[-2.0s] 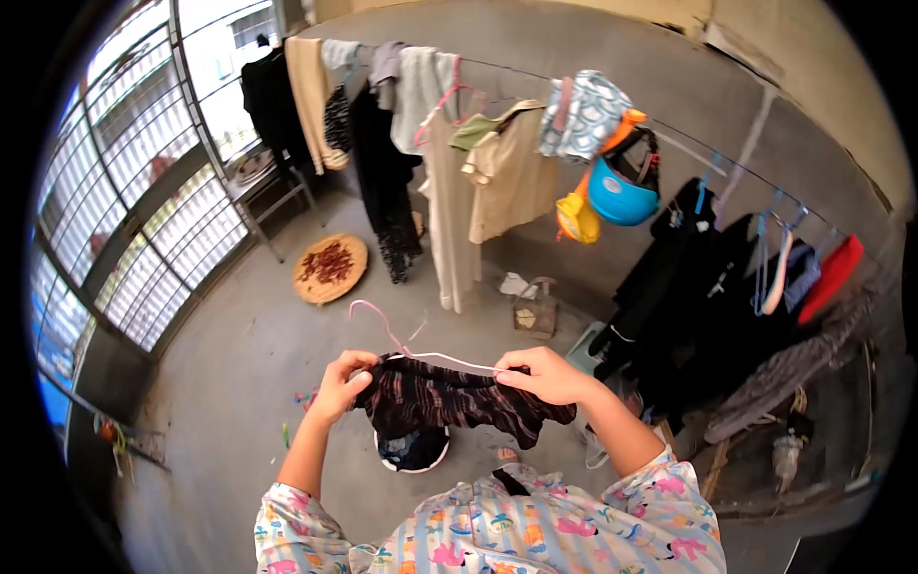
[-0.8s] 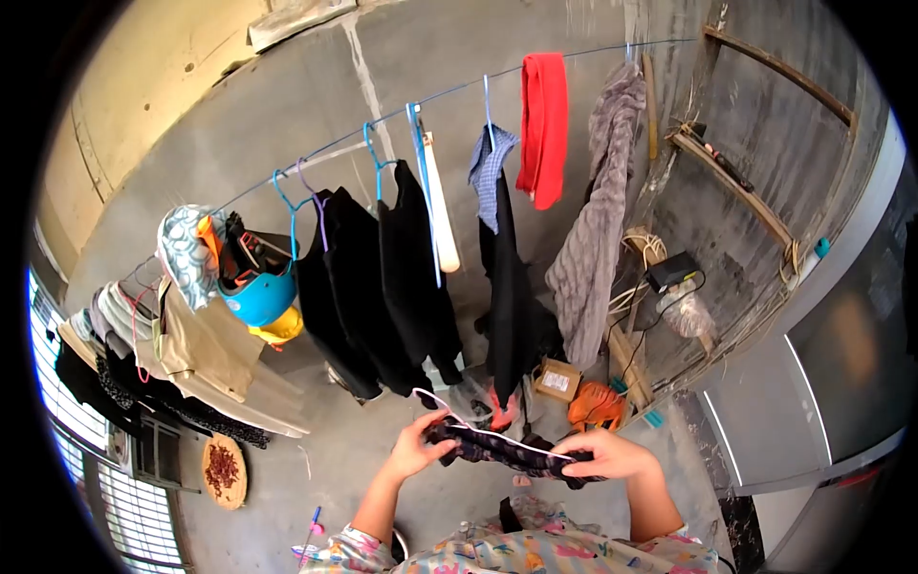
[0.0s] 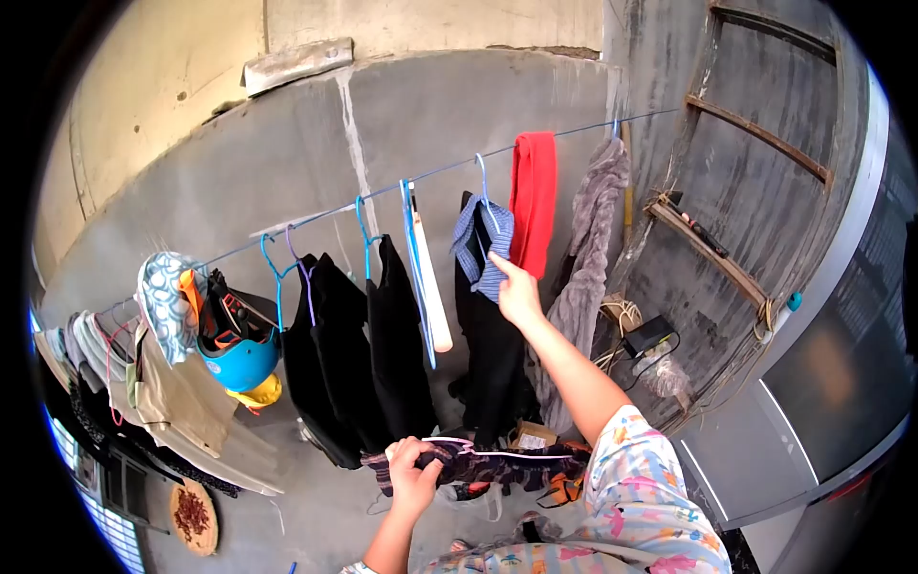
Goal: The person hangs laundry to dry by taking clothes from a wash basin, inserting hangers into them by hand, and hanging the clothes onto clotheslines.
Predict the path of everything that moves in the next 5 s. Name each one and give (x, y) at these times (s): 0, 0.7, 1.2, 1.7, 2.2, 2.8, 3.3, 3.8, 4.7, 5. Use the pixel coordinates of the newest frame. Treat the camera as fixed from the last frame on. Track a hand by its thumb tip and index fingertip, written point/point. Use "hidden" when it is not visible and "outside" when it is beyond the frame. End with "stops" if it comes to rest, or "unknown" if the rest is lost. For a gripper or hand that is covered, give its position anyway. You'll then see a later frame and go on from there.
dark striped shorts: (488, 468) (545, 402) (552, 401) (570, 372) (591, 319) (511, 279) (480, 289) (480, 289) hidden hidden
pink plastic hanger: (476, 451) (552, 370) (569, 350) (580, 323) (603, 238) (511, 203) (493, 243) hidden hidden hidden
black sweater with blue checked collar: (491, 323) (509, 311) (548, 291) (581, 266) (581, 266) (581, 266) (581, 266) (581, 266) hidden hidden
left hand: (441, 461)/(433, 455) (511, 392)/(507, 387) (524, 375)/(521, 367) (538, 348)/(537, 341) (538, 302)/(512, 265) (514, 391)/(486, 369) (430, 539)/(406, 523) outside outside outside
right hand: (507, 282)/(492, 252) (554, 258)/(535, 233) (646, 225)/(635, 199) (659, 238)/(655, 210) (640, 303)/(629, 292) (527, 263)/(521, 249) (514, 358)/(534, 323) outside outside outside

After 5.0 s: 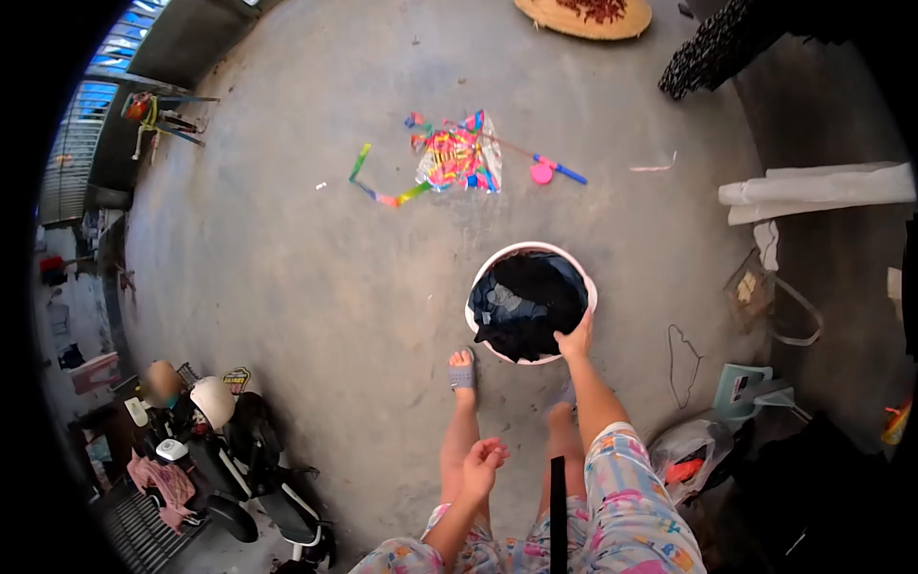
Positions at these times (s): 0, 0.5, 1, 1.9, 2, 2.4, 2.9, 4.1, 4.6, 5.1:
black shirt: (534, 306) (529, 310) (542, 366) (597, 396) (596, 399) (590, 405) (564, 376) (489, 508) (608, 533) hidden
blue wire hanger: (684, 364) (684, 364) (684, 364) (684, 364) (684, 361) (698, 358) (748, 420) hidden hidden hidden
left hand: (498, 449)/(498, 440) (492, 420)/(493, 419) (566, 434)/(551, 410) (631, 417)/(624, 404) (629, 418)/(622, 406) (622, 425)/(617, 413) (594, 442)/(594, 421) unknown
right hand: (556, 332)/(590, 307) (547, 332)/(562, 325) (584, 443)/(604, 425) (670, 355)/(673, 356) (670, 357)/(674, 356) (698, 370)/(699, 370) (820, 386)/(815, 376) unknown

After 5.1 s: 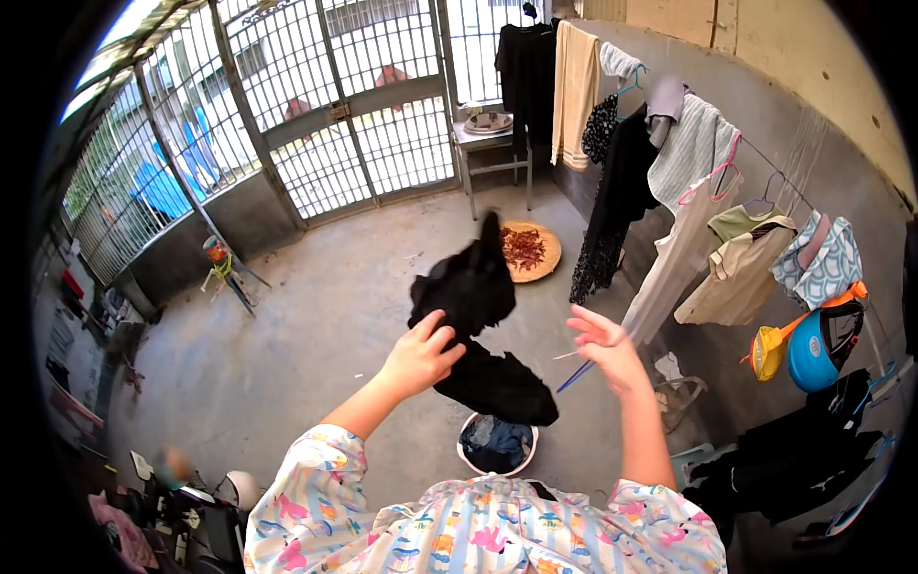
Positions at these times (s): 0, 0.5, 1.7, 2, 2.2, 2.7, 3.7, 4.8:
black shirt: (473, 323) (487, 332) (479, 334) (473, 305) (468, 315) (478, 329) (484, 317) (498, 349)
blue wire hanger: (578, 373) (604, 277) (535, 319) (586, 240) (587, 223) (534, 195) (595, 233) (568, 418)
left hand: (447, 367)/(461, 350) (430, 364)/(440, 354) (440, 263)/(426, 256) (410, 234)/(398, 229) (392, 274)/(387, 269) (413, 376)/(400, 335) (439, 271)/(457, 255) (448, 279)/(478, 282)
right hand: (579, 348)/(574, 310) (573, 293)/(574, 280) (522, 335)/(505, 319) (572, 257)/(547, 249) (574, 233)/(550, 226) (574, 229)/(548, 224) (559, 264)/(551, 256) (580, 455)/(559, 449)

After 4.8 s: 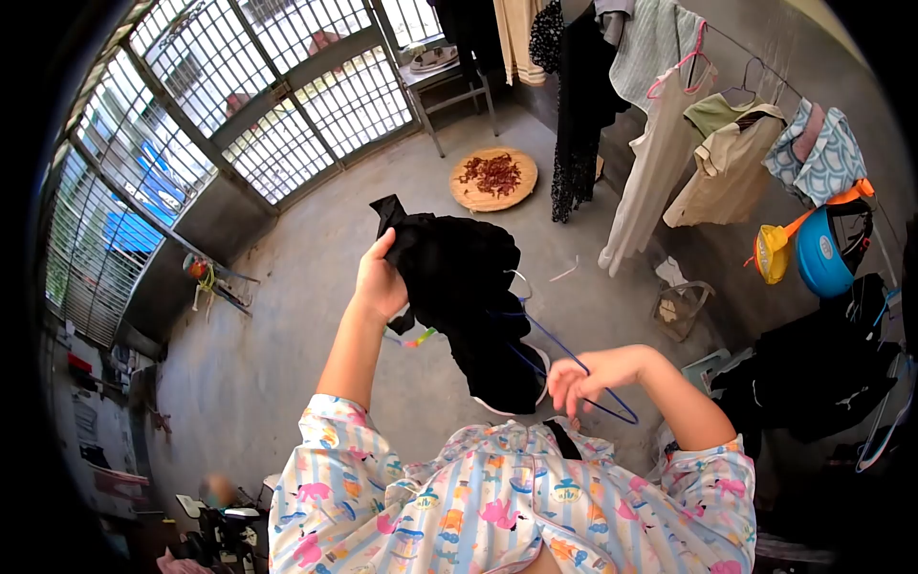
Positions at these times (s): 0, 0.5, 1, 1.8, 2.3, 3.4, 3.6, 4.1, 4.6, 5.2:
black shirt: (466, 294) (454, 297) (462, 303) (478, 298) (463, 298) (462, 266) (461, 276) (456, 280) (437, 287) (418, 278)
blue wire hanger: (559, 359) (545, 320) (522, 326) (538, 264) (488, 284) (412, 275) (404, 273) (373, 272) (364, 292) (352, 284)
left hand: (391, 229)/(427, 224) (399, 247)/(429, 238) (407, 256)/(437, 245) (435, 219)/(448, 183) (390, 245)/(393, 199) (335, 221)/(331, 216) (330, 230)/(324, 224) (294, 245)/(289, 239) (297, 237)/(293, 233) (285, 247)/(284, 245)
right hand: (581, 399)/(556, 395) (594, 341)/(588, 321) (564, 339)/(576, 338) (629, 247)/(603, 248) (560, 259)/(562, 259) (570, 245)/(553, 231) (604, 231)/(580, 200) (682, 166)/(683, 184) (565, 293)/(541, 283) (558, 265)/(563, 229)

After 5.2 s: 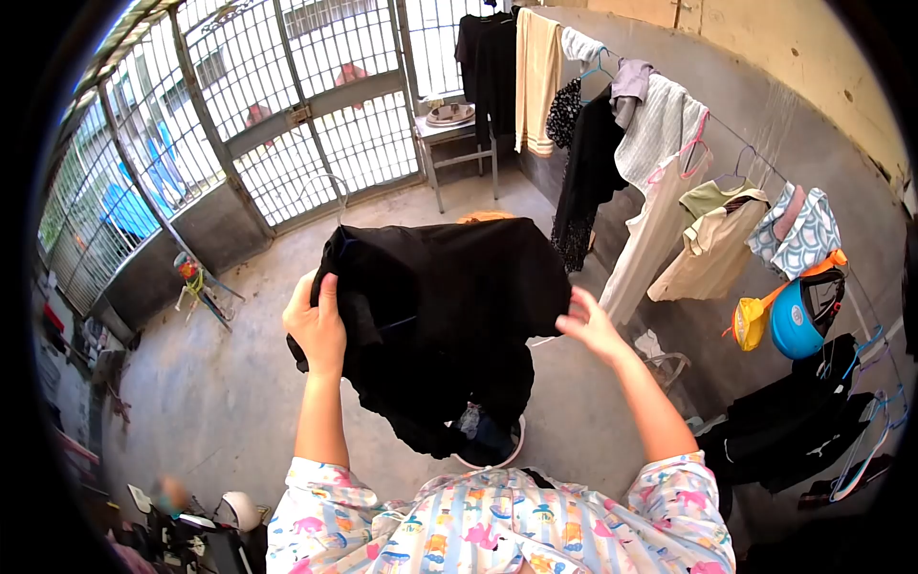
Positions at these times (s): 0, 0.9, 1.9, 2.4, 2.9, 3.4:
black shirt: (442, 323) (467, 326) (493, 369) (510, 328) (505, 317) (496, 337)
blue wire hanger: (387, 319) (437, 312) (469, 278) (535, 226) (570, 216) (567, 242)
left hand: (330, 272)/(327, 270) (385, 262)/(375, 258) (422, 326)/(401, 316) (449, 380)/(458, 382) (418, 334)/(418, 333) (352, 292)/(375, 305)
right hand: (560, 326)/(566, 296) (496, 305)/(530, 269) (519, 272)/(513, 248) (566, 237)/(572, 210) (593, 227)/(606, 204) (584, 252)/(595, 232)

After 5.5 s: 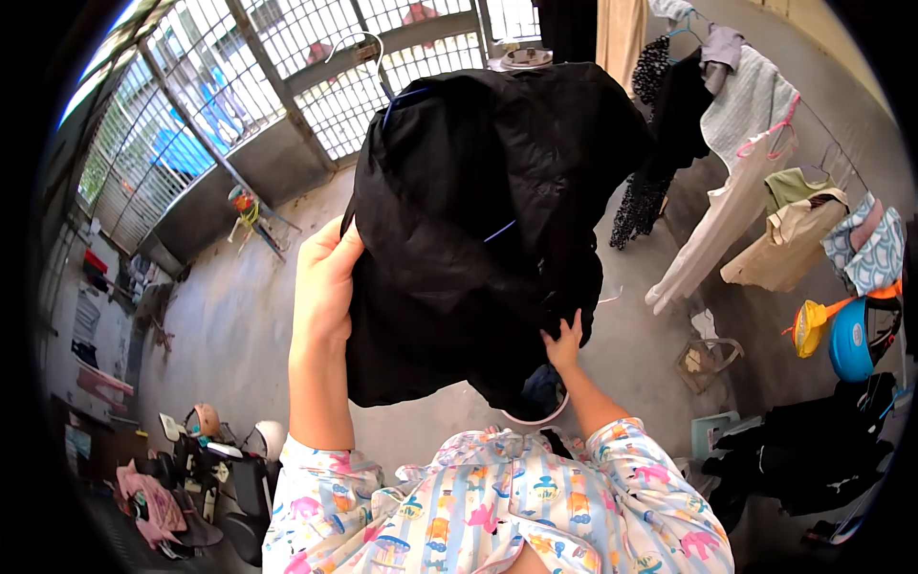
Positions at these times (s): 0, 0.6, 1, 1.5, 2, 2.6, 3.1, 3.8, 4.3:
white wash basin: (536, 397) (536, 397) (536, 397) (536, 397) (541, 403) (533, 403) (530, 404) (410, 356) (323, 303)
black shirt: (473, 237) (492, 311) (490, 311) (516, 331) (531, 369) (525, 372) (516, 370) (346, 319) (255, 276)
blue wire hanger: (438, 151) (469, 262) (433, 282) (480, 326) (499, 361) (496, 364) (481, 364) (295, 322) (217, 286)
left hand: (358, 215)/(380, 213) (485, 365)/(468, 325) (470, 346)/(463, 336) (508, 354)/(498, 354) (515, 385)/(505, 386) (506, 382)/(500, 385) (492, 385)/(486, 386) (316, 355)/(317, 364) (231, 303)/(232, 315)
right hand: (542, 334)/(562, 311) (506, 313)/(502, 306) (469, 342)/(472, 326) (560, 347)/(550, 360) (559, 372)/(573, 373) (551, 373)/(564, 365) (545, 371)/(558, 362) (387, 288)/(404, 267) (284, 242)/(294, 230)

